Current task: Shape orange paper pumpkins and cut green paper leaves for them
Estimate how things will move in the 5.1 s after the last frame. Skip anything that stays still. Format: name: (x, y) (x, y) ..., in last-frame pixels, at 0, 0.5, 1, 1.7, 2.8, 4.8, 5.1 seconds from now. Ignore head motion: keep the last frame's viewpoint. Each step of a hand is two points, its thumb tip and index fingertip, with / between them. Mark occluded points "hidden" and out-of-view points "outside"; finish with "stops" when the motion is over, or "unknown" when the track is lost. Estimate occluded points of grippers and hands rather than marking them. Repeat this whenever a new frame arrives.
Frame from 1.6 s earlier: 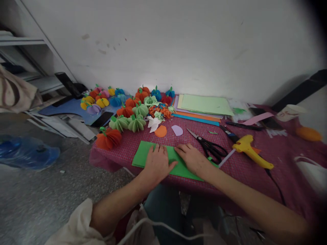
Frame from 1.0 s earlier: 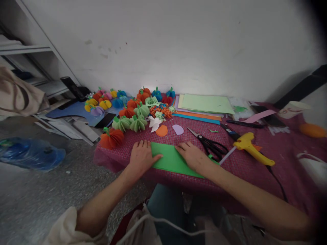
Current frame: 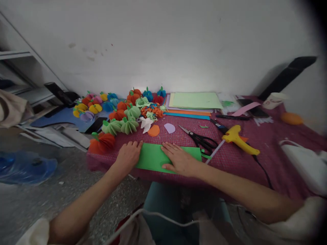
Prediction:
large green paper sheet: (161, 158) (167, 158) (170, 158) (168, 158) (174, 154) (183, 130) (182, 131)
left hand: (138, 150)/(143, 142) (137, 149)/(143, 142) (152, 162)/(159, 153) (160, 171)/(169, 162) (156, 120)/(160, 122) unknown
right hand: (164, 168)/(163, 148) (191, 172)/(191, 151) (188, 152)/(185, 143) (184, 146)/(184, 148) (179, 136)/(180, 138) (198, 111)/(196, 115) (198, 111)/(196, 116)

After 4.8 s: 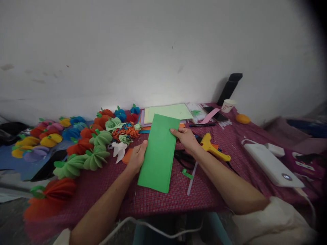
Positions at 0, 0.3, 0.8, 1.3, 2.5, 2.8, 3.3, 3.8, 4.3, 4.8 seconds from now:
large green paper sheet: (159, 152) (158, 154) (158, 150) (163, 139) (146, 201) (148, 196) stops
small green paper strip: (187, 174) (187, 174) (187, 174) (187, 174) (177, 171) (174, 171) (145, 155) (145, 155) (147, 156) (149, 155)
right hand: (170, 130)/(169, 134) (170, 130)/(170, 134) (161, 143)/(161, 145) (168, 133)/(167, 133) (185, 174)/(177, 173) (178, 163)/(174, 166) (148, 156)/(150, 153) (148, 153)/(149, 156) (148, 153)/(150, 156) (155, 156)/(154, 155)

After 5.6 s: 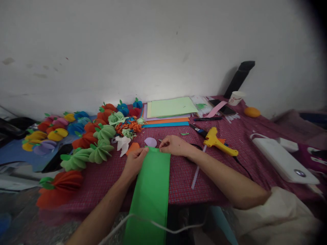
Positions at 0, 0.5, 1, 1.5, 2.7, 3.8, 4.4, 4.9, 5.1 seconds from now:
right hand: (162, 150)/(159, 151) (162, 152)/(161, 155) (161, 154)/(160, 156) (163, 154)/(162, 156) (154, 155)/(157, 159) (163, 155)/(161, 156) (160, 145)/(159, 151) (156, 153)/(153, 150) (158, 154)/(154, 154)

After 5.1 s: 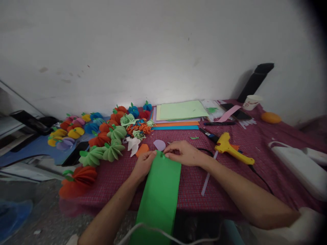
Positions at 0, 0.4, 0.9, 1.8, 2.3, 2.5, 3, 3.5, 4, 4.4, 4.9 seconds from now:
small green paper strip: (160, 154) (160, 155) (162, 156) (162, 156) (162, 155) (162, 154) (167, 149) (165, 155) stops
right hand: (168, 156)/(164, 156) (165, 157)/(165, 158) (167, 158)/(168, 160) (165, 159)/(163, 159) (165, 157)/(165, 157) (165, 154)/(165, 156) (167, 145)/(166, 148) (166, 152)/(170, 157) (166, 156)/(165, 158) stops

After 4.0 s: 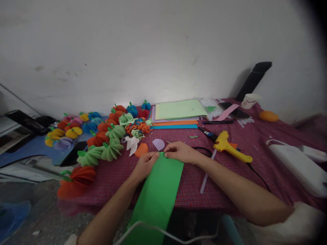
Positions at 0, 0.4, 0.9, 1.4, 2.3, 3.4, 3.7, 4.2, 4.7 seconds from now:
large green paper sheet: (157, 194) (156, 193) (157, 192) (155, 192) (156, 190) (158, 190) (160, 190) (160, 194) (164, 192)
small green paper strip: (162, 154) (162, 155) (162, 152) (171, 139) (175, 142) stops
left hand: (160, 154)/(156, 163) (160, 154)/(155, 163) (161, 155)/(157, 163) (158, 153)/(157, 159) (157, 151)/(157, 156) (159, 158)/(159, 146) (160, 159)/(158, 142) (161, 159)/(163, 148) (161, 167)/(164, 145)
right hand: (165, 155)/(164, 157) (166, 156)/(166, 158) (166, 155)/(167, 157) (175, 141)/(175, 144) (173, 152)/(174, 154) (172, 159)/(170, 157) (171, 154)/(166, 155) (170, 153)/(165, 158) (170, 145)/(164, 146)

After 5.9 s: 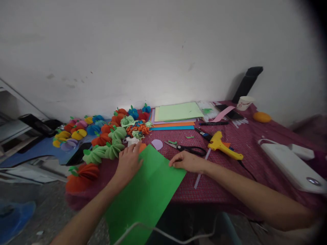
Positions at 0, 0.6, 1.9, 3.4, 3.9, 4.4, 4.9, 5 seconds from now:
large green paper sheet: (145, 193) (138, 183) (140, 178) (135, 187) stops
left hand: (143, 159)/(143, 146) (147, 208)/(158, 190) (125, 189)/(132, 173) (164, 206)/(175, 180) (174, 216)/(173, 181) (177, 217)/(173, 182) (176, 212)/(170, 181) (176, 213)/(170, 181)
right hand: (174, 167)/(170, 168) (183, 180)/(170, 173) (167, 168)/(170, 169) (172, 176)/(171, 168) (171, 176)/(171, 168) (172, 170)/(170, 169) (179, 177)/(169, 176) (179, 179)/(170, 179)

